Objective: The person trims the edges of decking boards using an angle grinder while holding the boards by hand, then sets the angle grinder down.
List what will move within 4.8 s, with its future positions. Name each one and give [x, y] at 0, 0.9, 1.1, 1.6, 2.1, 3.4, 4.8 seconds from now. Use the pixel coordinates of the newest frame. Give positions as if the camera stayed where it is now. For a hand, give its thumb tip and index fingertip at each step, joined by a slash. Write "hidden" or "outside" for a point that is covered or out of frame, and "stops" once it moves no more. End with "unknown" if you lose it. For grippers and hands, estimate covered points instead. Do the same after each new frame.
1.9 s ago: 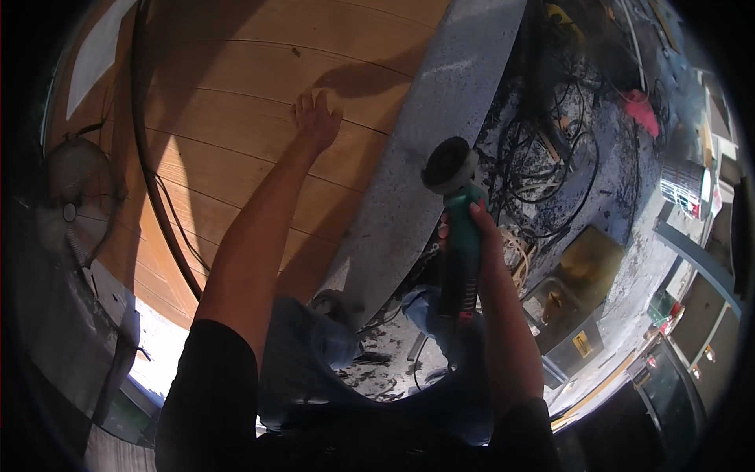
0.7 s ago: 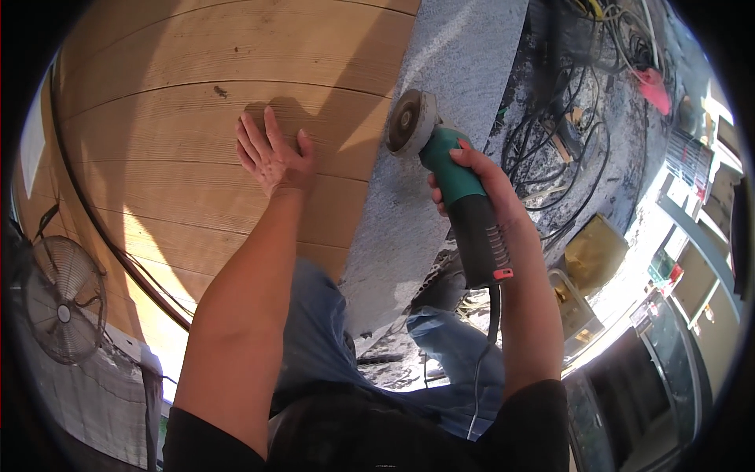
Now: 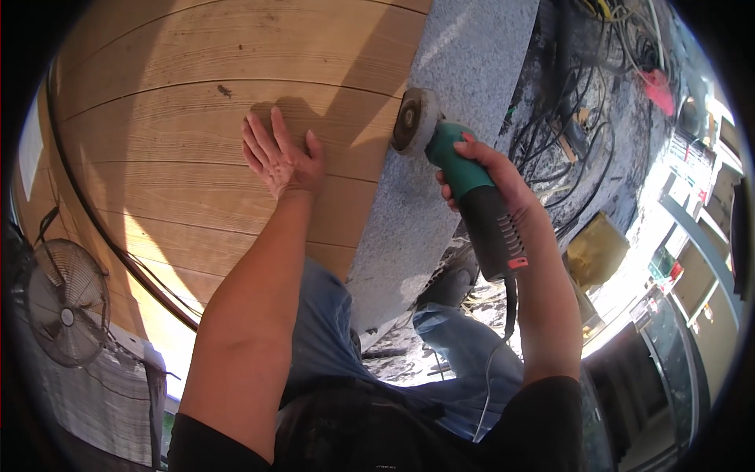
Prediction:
teal and black angle grinder: [467, 181] [452, 213] [449, 219] [440, 233] [436, 247] [450, 213] [453, 207]
right hand: [458, 145]/[444, 163] [442, 182]/[430, 195] [439, 187]/[428, 200] [432, 205]/[424, 213] [427, 221]/[421, 224] [440, 180]/[429, 193] [444, 179]/[440, 180]

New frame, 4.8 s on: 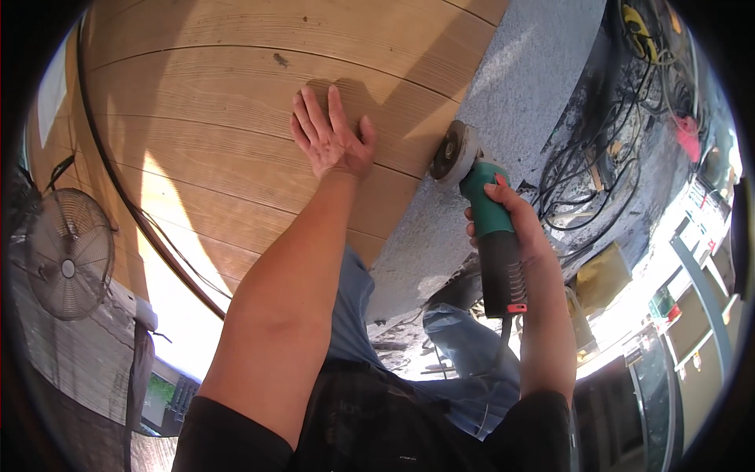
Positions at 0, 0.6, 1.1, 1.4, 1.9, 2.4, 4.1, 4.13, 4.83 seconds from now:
teal and black angle grinder: [490, 216] [493, 207] [470, 237] [462, 250] [465, 245] [453, 261] [530, 158] [531, 155] [553, 114]
right hand: [488, 187]/[480, 188] [492, 174]/[485, 176] [470, 211]/[459, 220] [461, 224]/[451, 233] [463, 219]/[457, 224] [452, 237]/[447, 237] [525, 119]/[508, 132] [527, 117]/[509, 131] [547, 75]/[528, 91]

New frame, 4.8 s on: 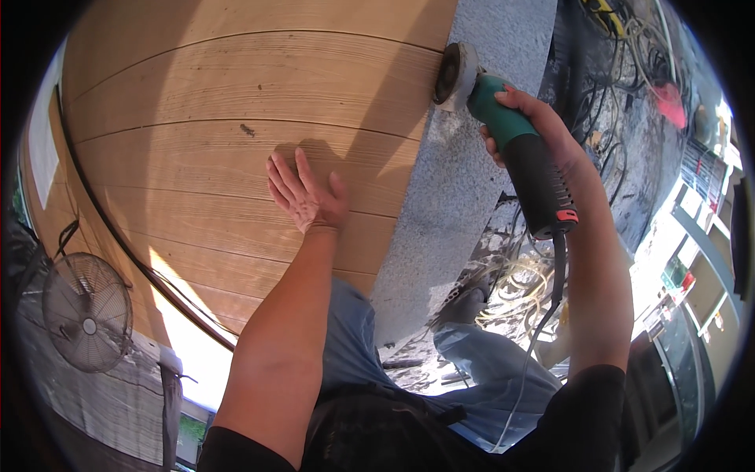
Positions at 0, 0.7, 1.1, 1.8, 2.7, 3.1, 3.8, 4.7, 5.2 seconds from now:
teal and black angle grinder: [512, 133] [486, 197] [465, 240] [498, 176] [448, 278] [464, 243] [500, 168] [525, 82] [539, 38]
left hand: [333, 174]/[298, 148] [330, 172]/[295, 147] [325, 170]/[292, 146] [328, 172]/[293, 147] [327, 168]/[292, 145] [326, 170]/[293, 146] [348, 29]/[338, 2] outside outside
right hand: [499, 95]/[485, 113] [476, 161]/[464, 176] [456, 213]/[447, 227] [488, 142]/[473, 140] [441, 252]/[433, 253] [455, 216]/[447, 220] [489, 133]/[476, 153] [514, 49]/[504, 73] [522, 5]/[512, 35]

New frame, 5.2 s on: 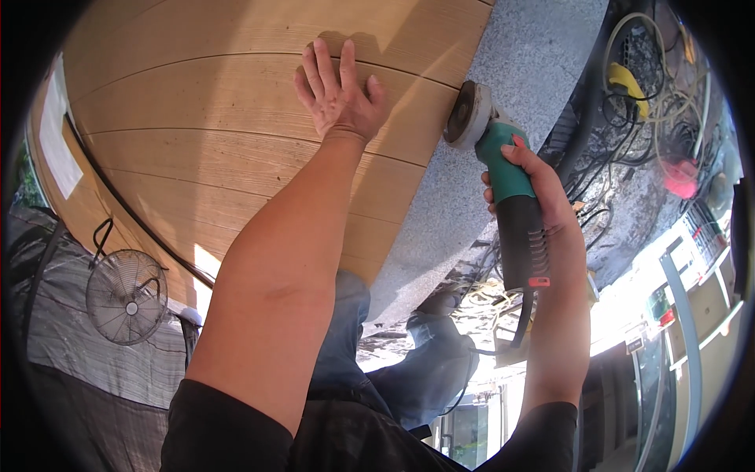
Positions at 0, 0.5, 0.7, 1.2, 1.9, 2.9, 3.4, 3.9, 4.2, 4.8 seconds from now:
teal and black angle grinder: [510, 182] [501, 195] [496, 201] [479, 224] [460, 249] [509, 183] [510, 181] [482, 222] [469, 240] [450, 262]
right hand: [505, 148]/[492, 162] [496, 162]/[486, 173] [493, 169]/[484, 179] [477, 197]/[471, 201] [458, 226]/[455, 225] [505, 150]/[494, 165] [506, 146]/[495, 160] [479, 191]/[474, 198] [466, 213]/[462, 216] [447, 240]/[445, 239]

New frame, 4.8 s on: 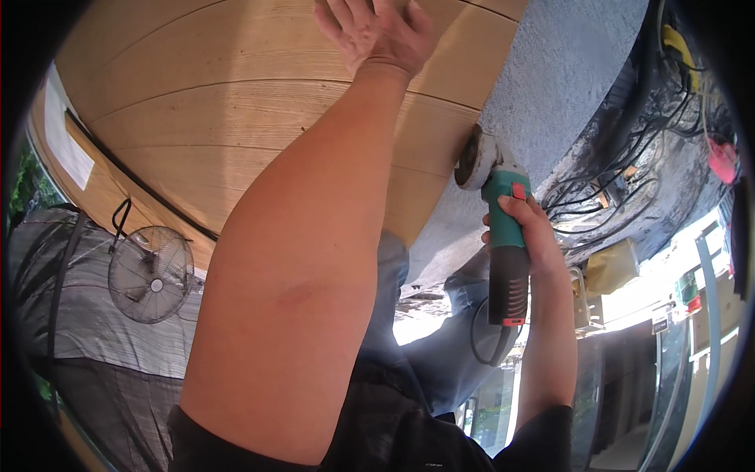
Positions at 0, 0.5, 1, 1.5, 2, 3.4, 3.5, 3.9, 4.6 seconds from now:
teal and black angle grinder: [505, 224] [558, 295] [656, 241] [613, 128] [596, 124] [593, 117] [587, 122] [590, 117] [633, 53]
right hand: [503, 199]/[499, 197] [572, 283]/[554, 269] [677, 222]/[646, 203] [617, 93]/[591, 98] [596, 85]/[573, 88] [590, 77]/[574, 87] [584, 83]/[570, 92] [588, 80]/[569, 90] [621, 5]/[604, 27]

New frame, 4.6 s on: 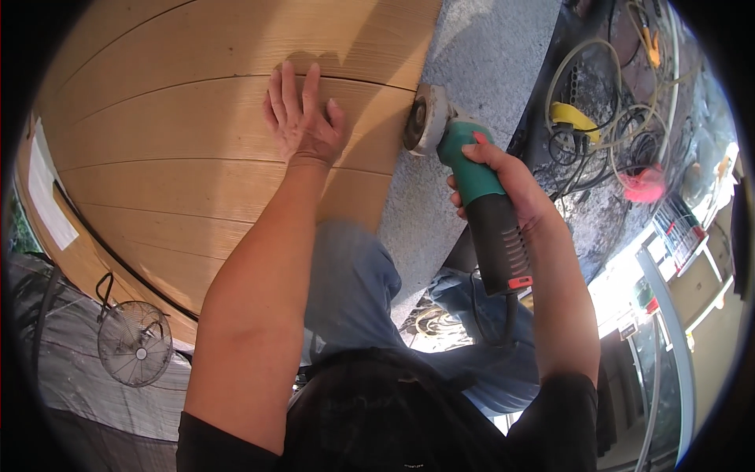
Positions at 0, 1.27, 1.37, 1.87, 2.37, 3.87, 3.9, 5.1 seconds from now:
teal and black angle grinder: [477, 185] [439, 244] [444, 230] [463, 210] [431, 261] [504, 138] [501, 141] [447, 232]
right hand: [467, 148]/[458, 164] [432, 212]/[431, 212] [438, 198]/[435, 200] [453, 172]/[447, 185] [424, 238]/[425, 233] [487, 99]/[479, 115] [486, 102]/[478, 118] [441, 209]/[440, 210]

